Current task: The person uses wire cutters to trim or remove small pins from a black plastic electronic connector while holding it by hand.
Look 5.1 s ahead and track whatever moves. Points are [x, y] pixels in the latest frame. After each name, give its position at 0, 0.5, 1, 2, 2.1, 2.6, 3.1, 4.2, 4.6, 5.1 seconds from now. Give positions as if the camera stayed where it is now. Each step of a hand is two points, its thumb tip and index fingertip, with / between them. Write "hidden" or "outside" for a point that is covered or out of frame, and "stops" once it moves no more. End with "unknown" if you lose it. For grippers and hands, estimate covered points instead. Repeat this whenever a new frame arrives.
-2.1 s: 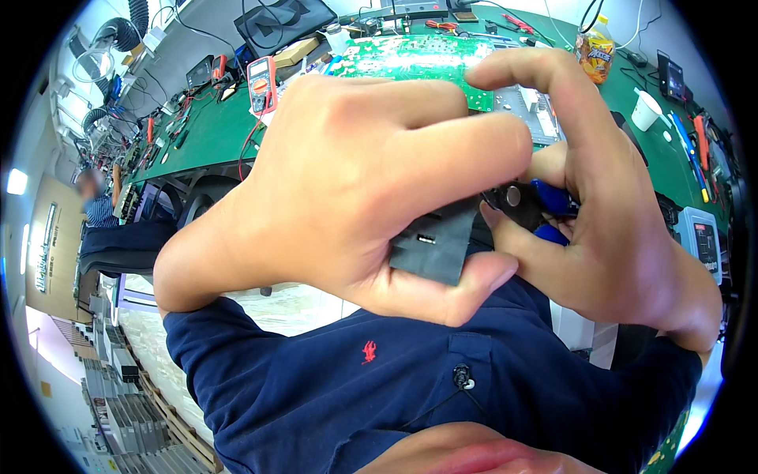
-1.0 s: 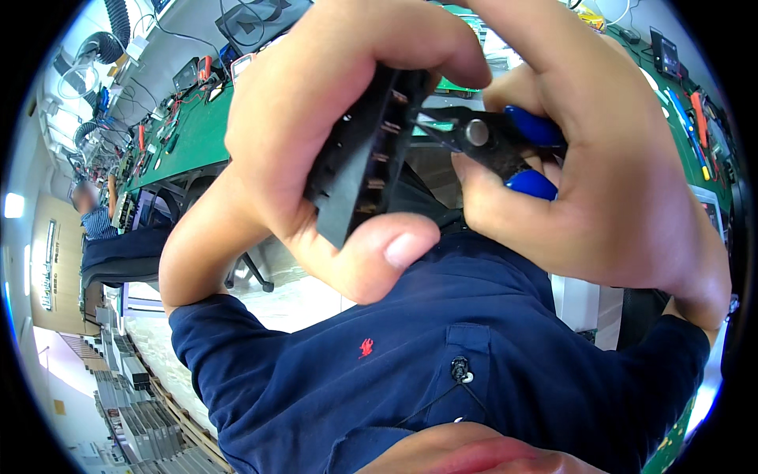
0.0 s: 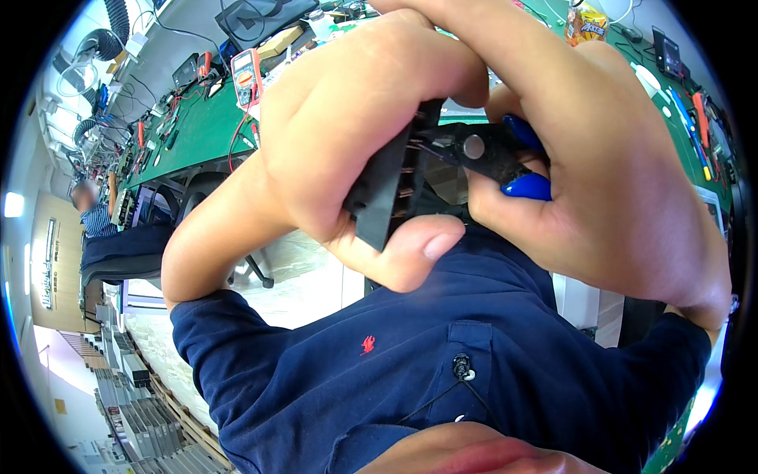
black plastic connector: [393, 172] [390, 203] [403, 219] [408, 240] [415, 240] [427, 268] [433, 270] [412, 140] [427, 127] [422, 111]
blue-handled wire cutters: [505, 154] [501, 161] [507, 185] [508, 210] [515, 207] [518, 229] [524, 234] [552, 146] [522, 116] [480, 113]
left hand: [410, 218]/[372, 113] [437, 223]/[456, 109] [446, 242]/[455, 134] [437, 249]/[449, 175] [435, 246]/[449, 173] [460, 281]/[448, 197] [479, 313]/[470, 198] [451, 256]/[456, 82] [474, 189]/[448, 64] [440, 139]/[395, 89]
right hand: [503, 143]/[421, 24] [482, 168]/[410, 38] [490, 186]/[426, 72] [497, 218]/[449, 140] [506, 211]/[454, 134] [511, 240]/[460, 164] [520, 249]/[468, 165] [527, 143]/[488, 84] [474, 136]/[473, 122] [453, 123]/[445, 108]

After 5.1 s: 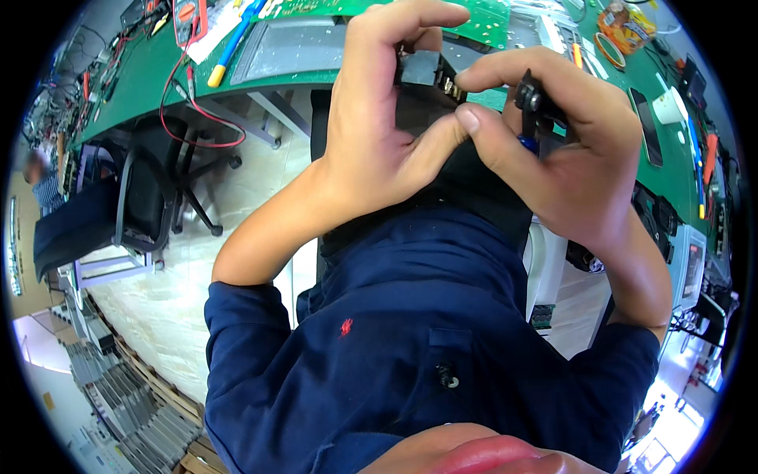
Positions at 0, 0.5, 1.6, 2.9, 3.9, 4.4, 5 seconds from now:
black plastic connector: [431, 73] [357, 113] [370, 119] [382, 116] [363, 121] [363, 114] [344, 112]
blue-handled wire cutters: [535, 113] [455, 131] [432, 131] [440, 135] [441, 139] [456, 113] [425, 120]
left hand: [449, 121]/[395, 31] [409, 141]/[330, 79] [405, 144]/[344, 98] [386, 126]/[342, 81] [398, 134]/[346, 93] [401, 144]/[336, 90] [390, 128]/[330, 90]
right hand: [484, 110]/[481, 86] [421, 176]/[415, 120] [418, 179]/[400, 134] [450, 181]/[434, 153] [454, 172]/[438, 153] [443, 146]/[431, 127] [377, 115]/[366, 106]

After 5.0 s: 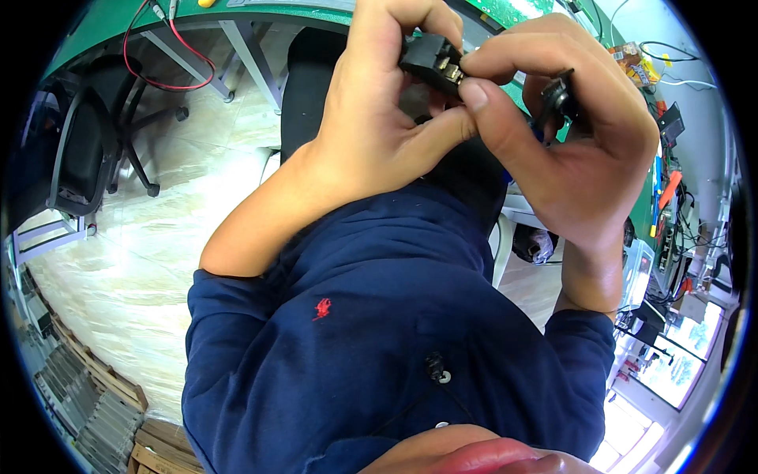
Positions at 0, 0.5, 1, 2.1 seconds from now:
black plastic connector: [435, 64] [462, 81] [445, 74] [457, 87]
blue-handled wire cutters: [551, 116] [551, 118] [526, 125] [523, 143]
left hand: [463, 98]/[427, 33] [481, 110]/[474, 51] [452, 98]/[452, 26] [470, 114]/[481, 32]
right hand: [483, 84]/[490, 72] [491, 97]/[493, 85] [466, 106]/[487, 77] [465, 120]/[489, 91]

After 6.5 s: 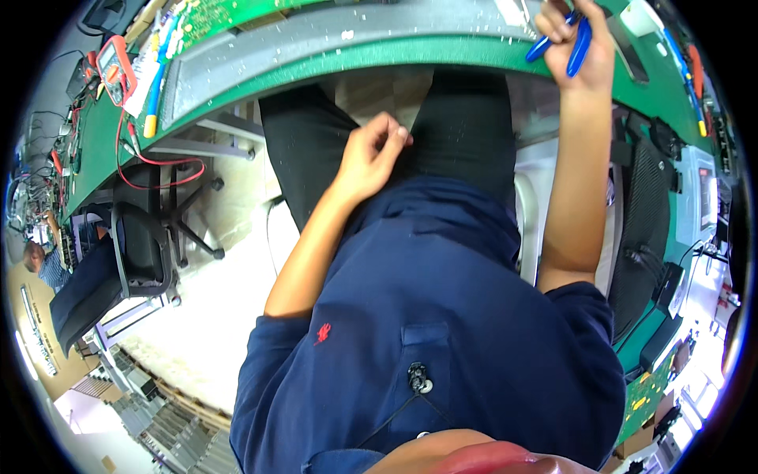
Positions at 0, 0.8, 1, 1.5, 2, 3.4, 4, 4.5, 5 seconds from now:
black plastic connector: hidden hidden outside outside outside outside outside outside [479, 1]
blue-handled wire cutters: [571, 31] [565, 34] [564, 35] [584, 54] [578, 34] [563, 33] [557, 30] [555, 30] [559, 25]
left hand: [403, 130]/[402, 139] [183, 451]/[142, 266] [396, 463]/[537, 251] [587, 371]/[649, 261] [584, 371]/[645, 316] [502, 7]/outside [511, 10]/[498, 2] [501, 6]/outside [509, 5]/outside
right hand: outside [584, 1]/[572, 1] outside [591, 11]/[576, 2] [587, 2]/[581, 5] [564, 4]/outside outside outside outside

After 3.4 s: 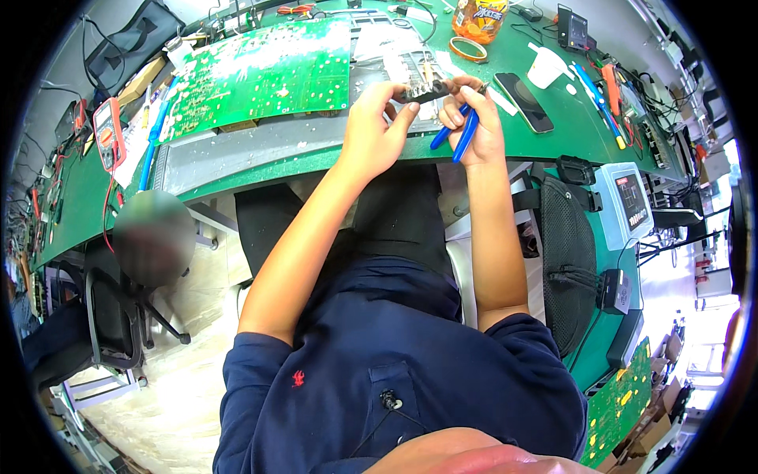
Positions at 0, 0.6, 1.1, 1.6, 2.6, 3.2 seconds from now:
black plastic connector: [423, 91] [413, 91] [404, 93] [399, 107] [402, 108] [408, 121]
left hand: [416, 108]/[410, 91] [423, 109]/[415, 103] [416, 107]/[415, 96] [421, 105]/[414, 78] [417, 116]/[415, 98] [413, 124]/[407, 106]
right hand: [466, 91]/[460, 81] [464, 86]/[443, 77] [459, 88]/[439, 77] [481, 77]/[446, 74] [480, 77]/[445, 76] [495, 80]/[458, 75]

